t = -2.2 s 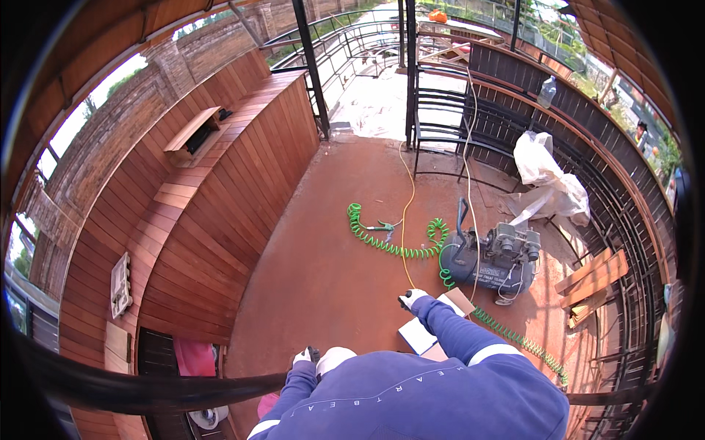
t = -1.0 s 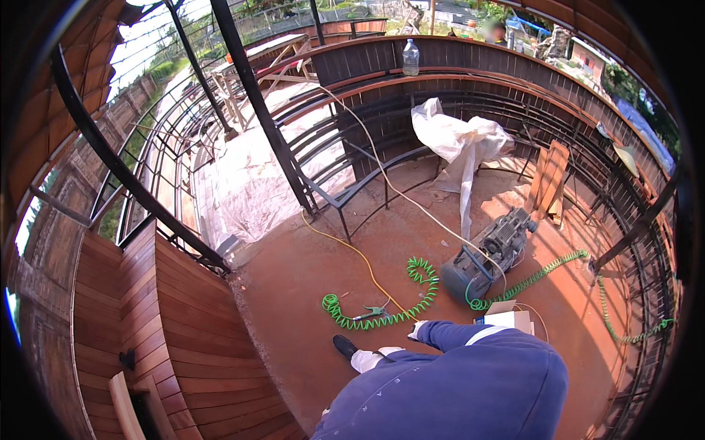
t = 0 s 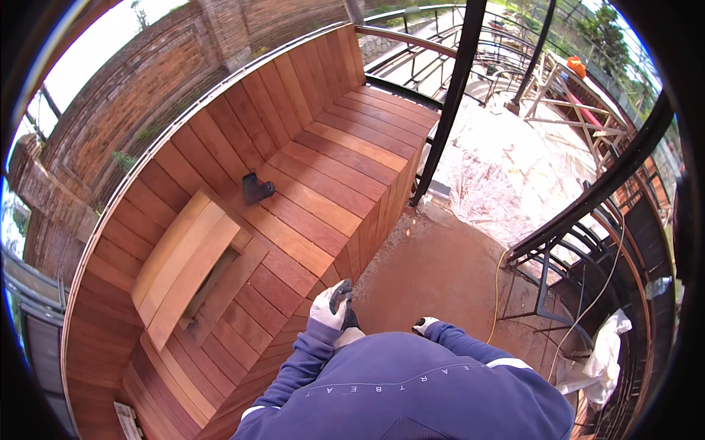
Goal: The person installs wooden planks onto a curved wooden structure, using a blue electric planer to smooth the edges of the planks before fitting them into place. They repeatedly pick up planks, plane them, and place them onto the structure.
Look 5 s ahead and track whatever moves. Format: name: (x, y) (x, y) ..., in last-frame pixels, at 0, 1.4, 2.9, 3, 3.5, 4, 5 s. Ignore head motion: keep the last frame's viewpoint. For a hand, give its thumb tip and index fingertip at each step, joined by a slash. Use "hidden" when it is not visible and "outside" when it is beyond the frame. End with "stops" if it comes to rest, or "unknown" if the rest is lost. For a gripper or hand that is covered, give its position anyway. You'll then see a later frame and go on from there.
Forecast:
left hand: (347, 298)/(345, 283) (348, 203)/(342, 183) (360, 251)/(354, 221) (323, 224)/(308, 201) (312, 220)/(294, 200) (324, 162)/(302, 153) (413, 123)/(399, 108)
right hand: (412, 328)/(416, 328) (352, 410)/(353, 415) (374, 408)/(378, 409) (373, 410)/(374, 411) (390, 399)/(394, 402) (442, 351)/(441, 352) (490, 305)/(489, 309)

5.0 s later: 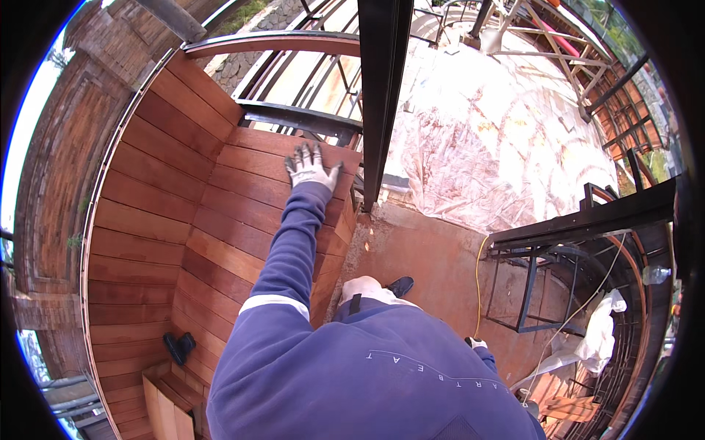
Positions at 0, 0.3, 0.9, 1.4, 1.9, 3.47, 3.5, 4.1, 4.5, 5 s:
left hand: (338, 163)/(312, 141) (397, 195)/(394, 171) (349, 161)/(330, 135) (367, 167)/(360, 147) (446, 286)/(441, 281) (456, 292)/(454, 282) (456, 292)/(454, 282) (460, 310)/(458, 301) (454, 301)/(452, 297) (459, 297)/(456, 286)
right hand: (467, 336)/(466, 338) (491, 290)/(490, 287) (445, 324)/(441, 328) (419, 347)/(417, 354) (409, 382)/(402, 385) (396, 376)/(389, 377) (396, 376)/(389, 377) (393, 375)/(385, 376) (386, 371)/(377, 372) (388, 374)/(377, 375)

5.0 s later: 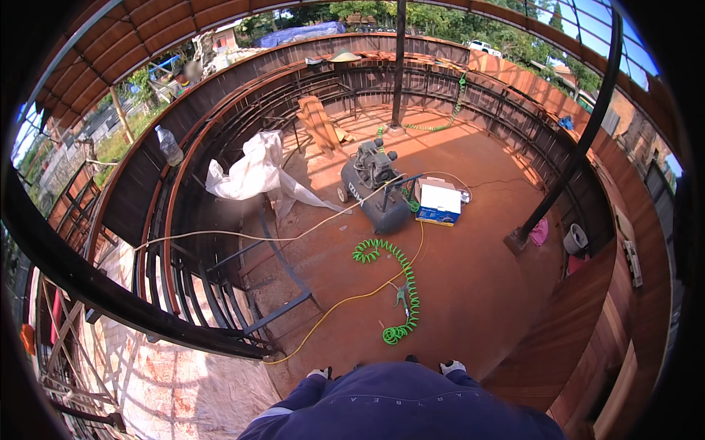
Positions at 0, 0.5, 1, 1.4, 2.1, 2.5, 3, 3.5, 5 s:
left hand: (331, 370)/(325, 375) (338, 360)/(333, 364) (417, 302)/(414, 308) (437, 299)/(432, 299) (469, 272)/(465, 275) (490, 251)/(486, 256) (508, 257)/(502, 257) (527, 235)/(524, 239) (476, 224)/(476, 227)
right hand: (438, 364)/(446, 365) (466, 371)/(475, 370) (523, 347)/(537, 344) (567, 358)/(586, 359) (582, 337)/(600, 343) (593, 321)/(606, 329) (613, 283)/(621, 295) (622, 288)/(628, 299) (541, 246)/(542, 250)

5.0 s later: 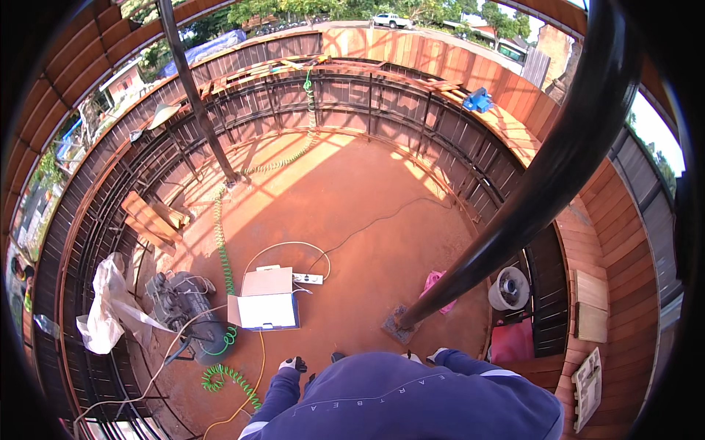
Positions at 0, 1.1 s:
left hand: (298, 355)/(301, 357) (308, 236)/(312, 241)
right hand: (420, 358)/(425, 357) (397, 224)/(399, 233)

